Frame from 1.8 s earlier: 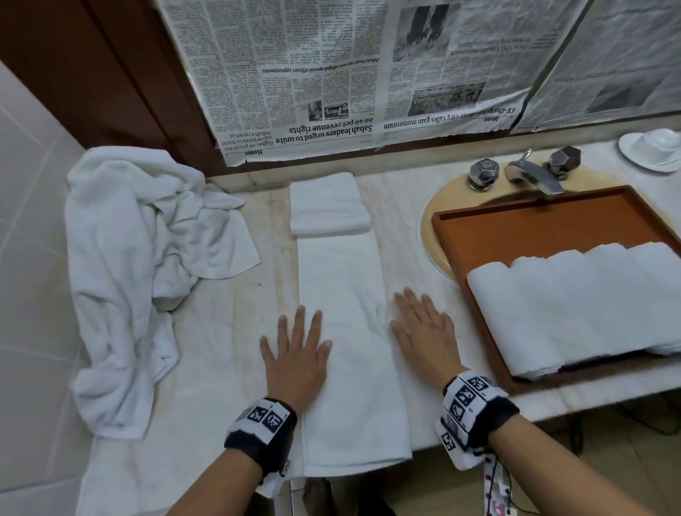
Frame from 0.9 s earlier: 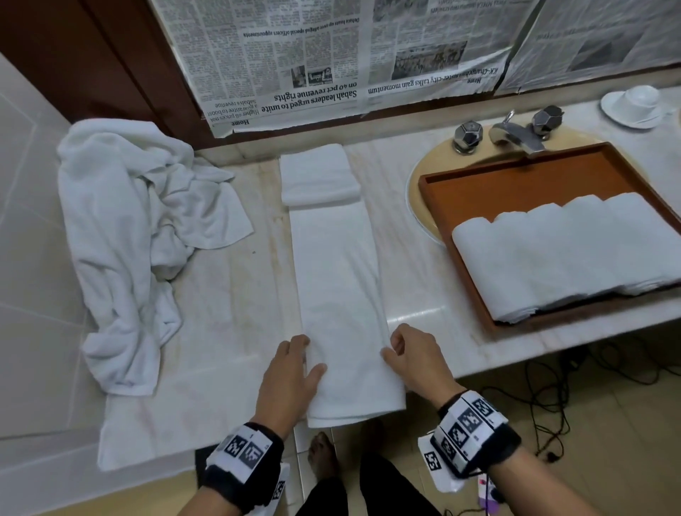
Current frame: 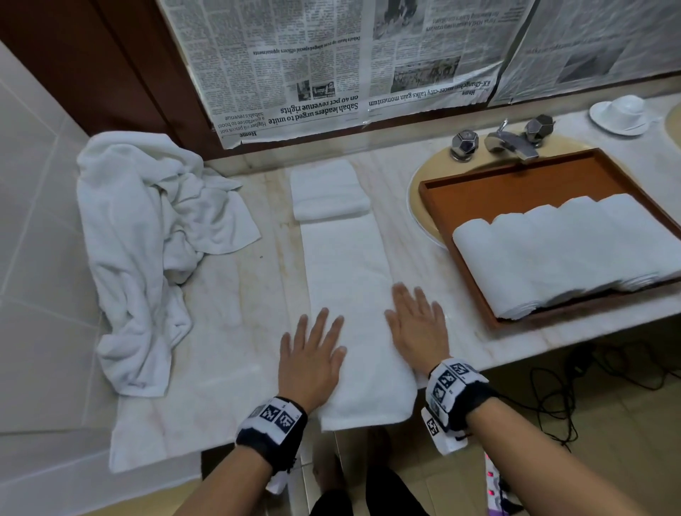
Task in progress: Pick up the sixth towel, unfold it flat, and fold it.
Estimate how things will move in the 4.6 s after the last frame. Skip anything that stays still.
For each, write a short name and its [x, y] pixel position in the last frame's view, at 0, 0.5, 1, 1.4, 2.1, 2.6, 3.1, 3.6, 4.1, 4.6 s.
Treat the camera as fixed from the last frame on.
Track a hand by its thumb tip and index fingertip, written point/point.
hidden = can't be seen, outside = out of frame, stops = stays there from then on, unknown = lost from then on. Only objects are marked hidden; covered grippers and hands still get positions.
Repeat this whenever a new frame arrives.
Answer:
white towel: [348, 293] [342, 292] [344, 291] [343, 291] [343, 294] [347, 294] [347, 294] [346, 275] [347, 268] [354, 262]
left hand: [342, 348]/[338, 317] [365, 333]/[359, 303] [359, 334]/[356, 318] [347, 329]/[350, 329] [349, 331]/[344, 327] [342, 328]/[336, 314] [340, 331]/[330, 301] [347, 291]/[337, 267] [344, 307]/[336, 281] [340, 303]/[324, 279]
right hand: [393, 311]/[395, 287] [375, 308]/[379, 322] [398, 312]/[400, 324] [380, 314]/[383, 322] [379, 308]/[387, 315] [407, 310]/[401, 300] [398, 306]/[399, 280] [355, 279]/[353, 256] [357, 306]/[356, 282] [384, 285]/[381, 262]

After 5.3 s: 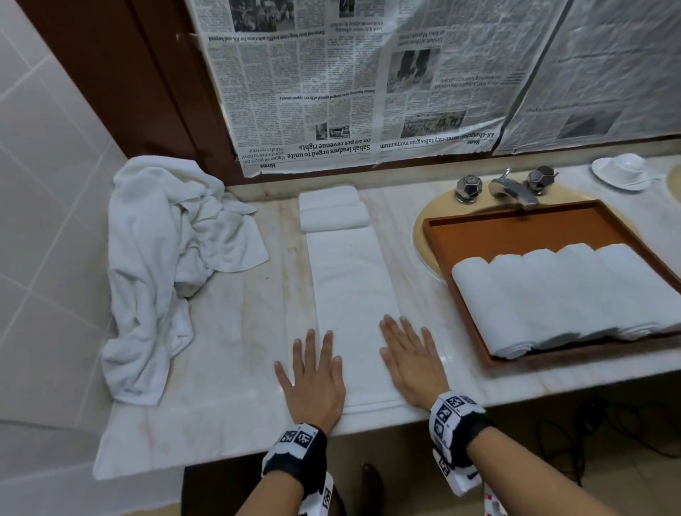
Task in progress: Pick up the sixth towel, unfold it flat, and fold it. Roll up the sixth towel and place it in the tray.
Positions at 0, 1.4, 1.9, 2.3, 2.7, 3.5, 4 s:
left hand: [337, 359]/[327, 332] [369, 424]/[354, 409] [341, 373]/[338, 364] [357, 398]/[351, 382] [339, 362]/[338, 355] [345, 360]/[341, 353] [358, 375]/[345, 368]
right hand: [387, 350]/[384, 322] [401, 416]/[401, 399] [398, 366]/[395, 356] [401, 391]/[403, 388] [392, 359]/[385, 346] [397, 355]/[389, 339] [396, 380]/[393, 367]

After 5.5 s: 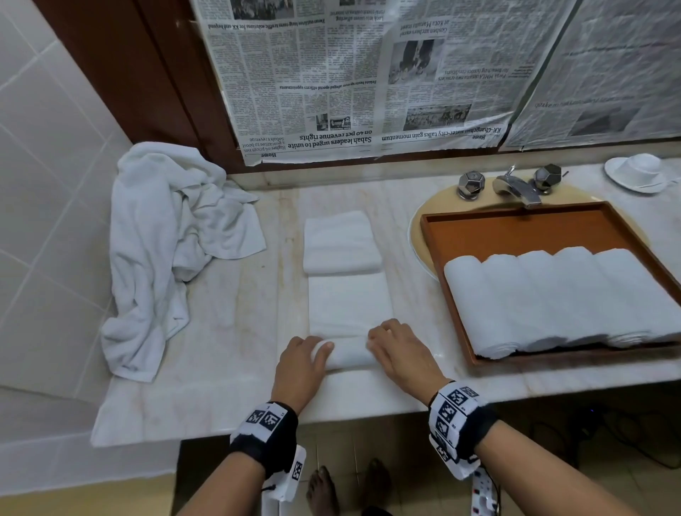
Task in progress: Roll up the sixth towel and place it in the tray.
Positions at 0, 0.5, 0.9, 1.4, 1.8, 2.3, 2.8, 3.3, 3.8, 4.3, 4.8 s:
white towel: [347, 305] [348, 310] [348, 314] [349, 315] [349, 313] [356, 320] [360, 321] [352, 322] [351, 325] [356, 335] [356, 335]
left hand: [328, 343]/[325, 341] [326, 347]/[327, 340] [341, 360]/[327, 353] [347, 366]/[335, 350] [341, 340]/[331, 335] [356, 365]/[350, 343] [361, 377]/[354, 352] [356, 360]/[348, 348] [353, 375]/[346, 349] [360, 380]/[353, 365] [357, 381]/[350, 347]
right hand: [368, 346]/[372, 341] [366, 359]/[367, 346] [368, 352]/[368, 335] [368, 343]/[376, 344] [365, 356]/[370, 340] [370, 350]/[372, 340] [370, 374]/[377, 360] [366, 370]/[371, 344] [368, 380]/[367, 341] [374, 374]/[375, 350] [365, 376]/[370, 356]

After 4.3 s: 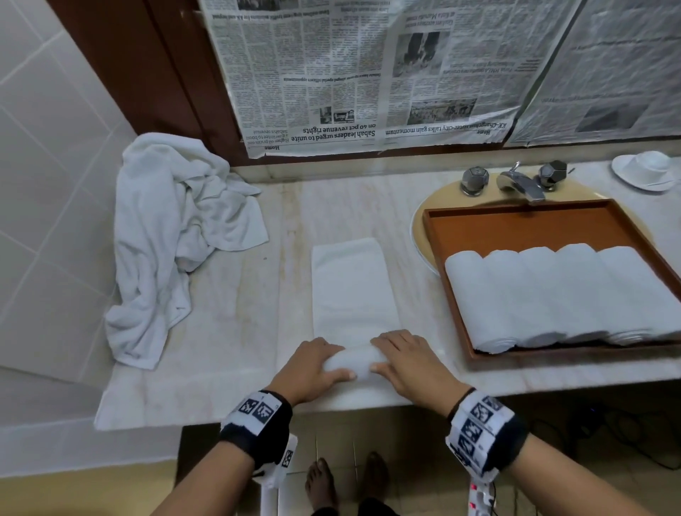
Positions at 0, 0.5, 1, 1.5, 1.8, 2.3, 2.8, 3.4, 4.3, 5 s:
white towel: [355, 328] [355, 328] [352, 334] [353, 337] [355, 337] [357, 345] [358, 337] [355, 341] [349, 343] [345, 346]
left hand: [358, 372]/[352, 358] [355, 373]/[349, 339] [355, 376]/[346, 340] [359, 364]/[352, 345] [355, 377]/[347, 343] [361, 382]/[353, 340] [362, 367]/[346, 332] [356, 368]/[345, 327] [350, 354]/[341, 333] [349, 332]/[334, 330]
right hand: [373, 366]/[374, 343] [363, 368]/[369, 349] [358, 375]/[366, 344] [365, 380]/[369, 346] [363, 367]/[368, 342] [365, 379]/[374, 359] [364, 364]/[370, 342] [367, 366]/[365, 331] [362, 345]/[368, 326] [356, 370]/[367, 339]

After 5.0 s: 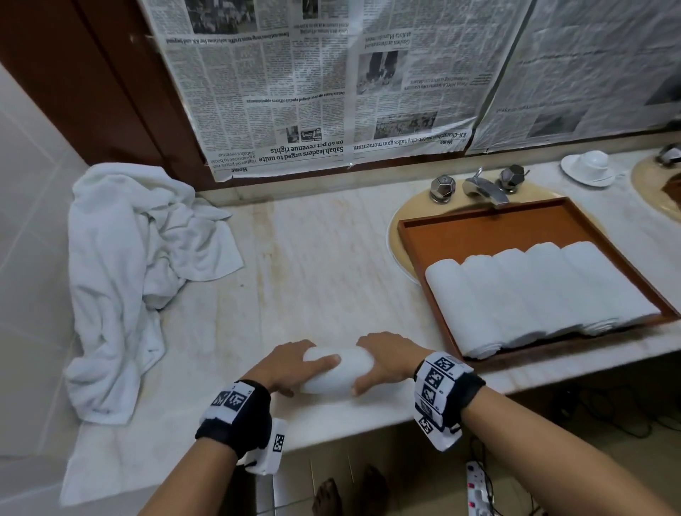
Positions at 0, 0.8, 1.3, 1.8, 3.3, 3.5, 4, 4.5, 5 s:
white towel: [336, 369] [471, 382] [634, 316] outside [639, 278] [643, 277] stops
left hand: [340, 355]/[324, 354] [469, 367]/[458, 342] [627, 296]/[633, 278] [676, 256]/outside [619, 267]/[635, 247] [621, 265]/[636, 241] [639, 267]/[627, 243] [520, 268]/[509, 243] [312, 314]/[305, 286]
right hand: [351, 394]/[358, 358] [466, 411]/[467, 379] [644, 345]/[651, 312] outside [647, 287]/[665, 284] [655, 288]/[676, 284] [670, 287]/outside [570, 280]/[588, 256] [372, 303]/[386, 269]

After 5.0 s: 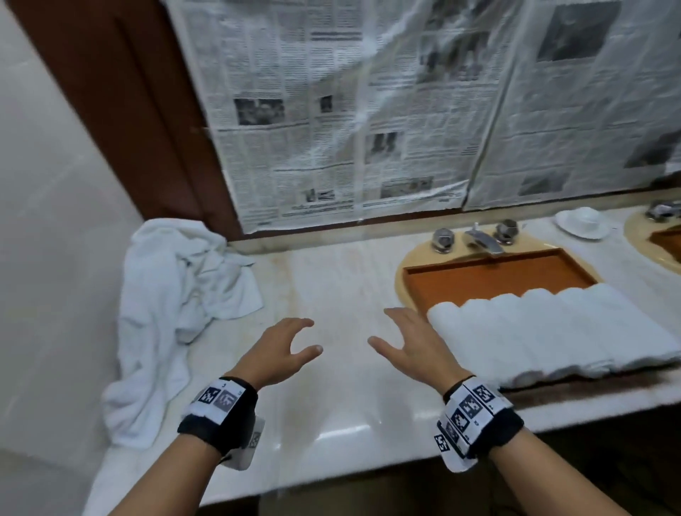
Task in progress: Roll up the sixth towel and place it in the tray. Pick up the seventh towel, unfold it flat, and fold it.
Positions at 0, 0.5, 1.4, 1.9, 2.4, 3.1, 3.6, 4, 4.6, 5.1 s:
white towel: [147, 325] [147, 325] [171, 316] [160, 304] [154, 294] [166, 312] [237, 392] [278, 457] [270, 431] [229, 429]
left hand: [320, 346]/[314, 321] [222, 331]/[210, 312] [176, 273]/[164, 261] [148, 263]/[144, 266] [197, 251]/[197, 248] [252, 300]/[248, 292] [283, 300]/[283, 312] [328, 369]/[331, 370] [237, 369]/[241, 374] [168, 425]/[169, 426]
right hand: [372, 336]/[386, 307] [270, 324]/[279, 297] [195, 262]/[199, 249] [190, 242]/[192, 242] [211, 241]/[210, 241] [258, 280]/[262, 285] [336, 314]/[341, 325] [338, 376]/[355, 386] [381, 384]/[399, 401] [287, 378]/[288, 384]

